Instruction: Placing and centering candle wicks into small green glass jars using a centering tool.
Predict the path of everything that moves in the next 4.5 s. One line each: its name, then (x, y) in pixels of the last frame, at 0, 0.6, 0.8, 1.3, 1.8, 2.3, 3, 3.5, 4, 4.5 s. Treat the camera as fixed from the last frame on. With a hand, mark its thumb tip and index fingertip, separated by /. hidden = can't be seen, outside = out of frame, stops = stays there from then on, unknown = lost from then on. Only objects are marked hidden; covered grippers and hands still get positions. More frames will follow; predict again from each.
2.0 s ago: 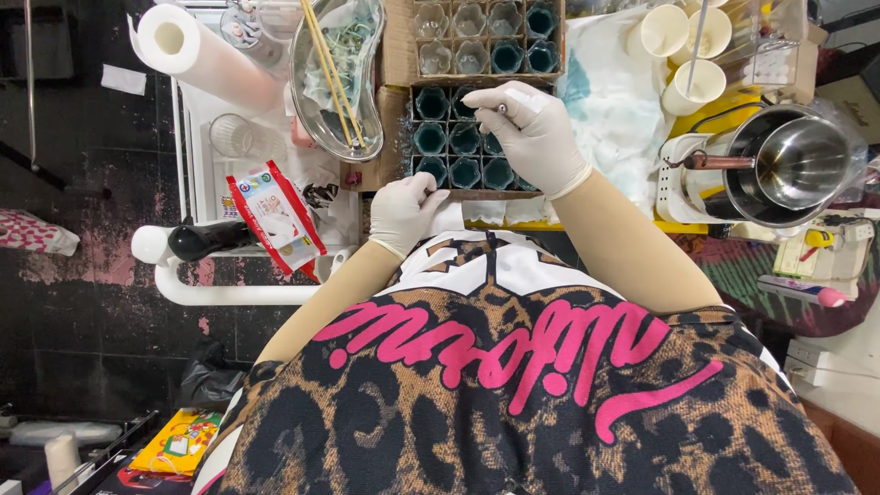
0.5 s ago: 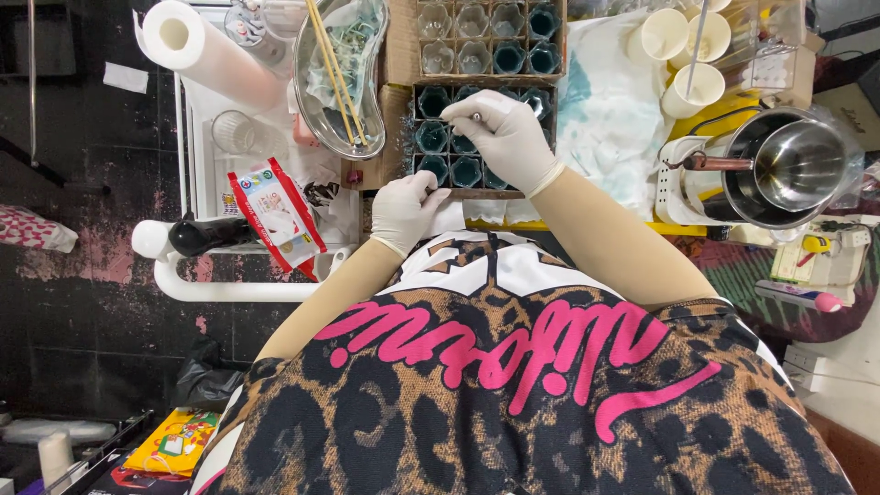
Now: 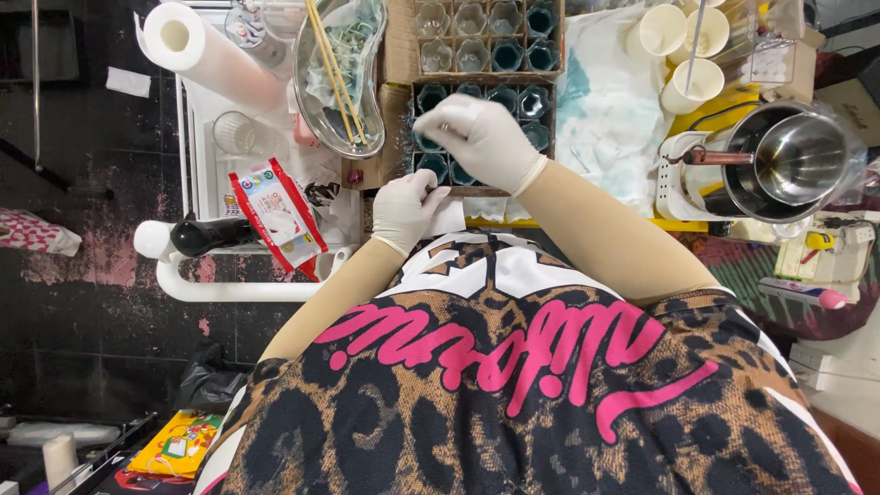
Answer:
thin metal wick centering tool: (444, 128) (437, 126) (436, 135) (449, 124) (453, 122) (454, 112) (453, 109) (449, 120) (440, 123) (414, 119)
right hand: (429, 135)/(421, 129) (422, 135)/(418, 129) (423, 146)/(419, 141) (437, 133)/(429, 129) (436, 133)/(429, 125) (439, 119)/(431, 114) (438, 116)/(432, 109) (436, 129)/(430, 123) (427, 131)/(419, 125) (402, 131)/(395, 122)

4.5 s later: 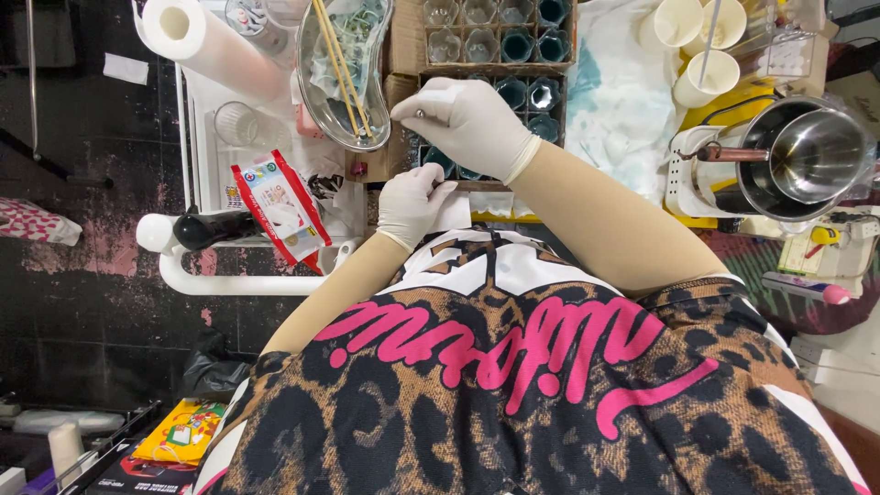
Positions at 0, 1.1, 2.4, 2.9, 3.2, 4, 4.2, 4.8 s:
thin metal wick centering tool: (419, 114) (448, 110) (452, 84) (444, 79) (451, 79) (454, 81) (464, 72) (458, 70)
right hand: (406, 126)/(400, 117) (433, 119)/(430, 115) (435, 92)/(429, 85) (428, 89)/(422, 82) (434, 89)/(428, 82) (436, 88)/(430, 84) (447, 80)/(440, 74) (441, 78)/(436, 69)

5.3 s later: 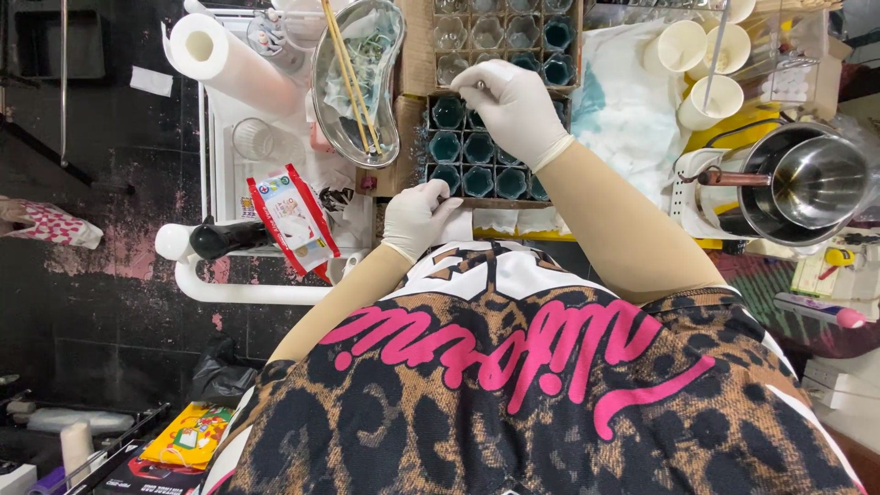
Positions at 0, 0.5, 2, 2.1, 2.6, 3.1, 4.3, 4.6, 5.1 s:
thin metal wick centering tool: (480, 85) (530, 79) (488, 99) (478, 105) (476, 95) (489, 94) (506, 100) (526, 88) (536, 86)
right hand: (462, 93)/(459, 86) (509, 86)/(505, 79) (470, 104)/(465, 88) (461, 110)/(455, 96) (459, 101)/(454, 84) (470, 99)/(464, 85) (485, 106)/(480, 98) (505, 96)/(500, 89) (514, 93)/(508, 89)

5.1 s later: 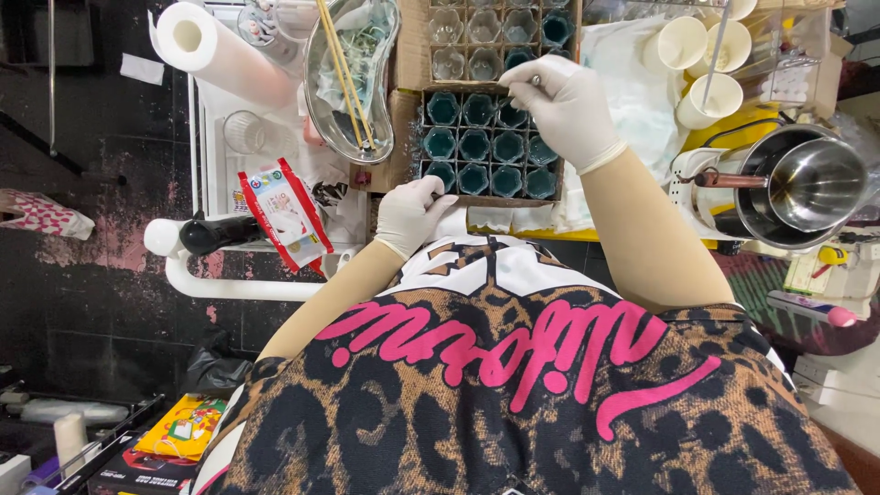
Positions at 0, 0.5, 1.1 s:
thin metal wick centering tool: (535, 80) (516, 86) (507, 99)
right hand: (513, 86)/(507, 82) (496, 91)/(490, 85) (485, 108)/(482, 100)

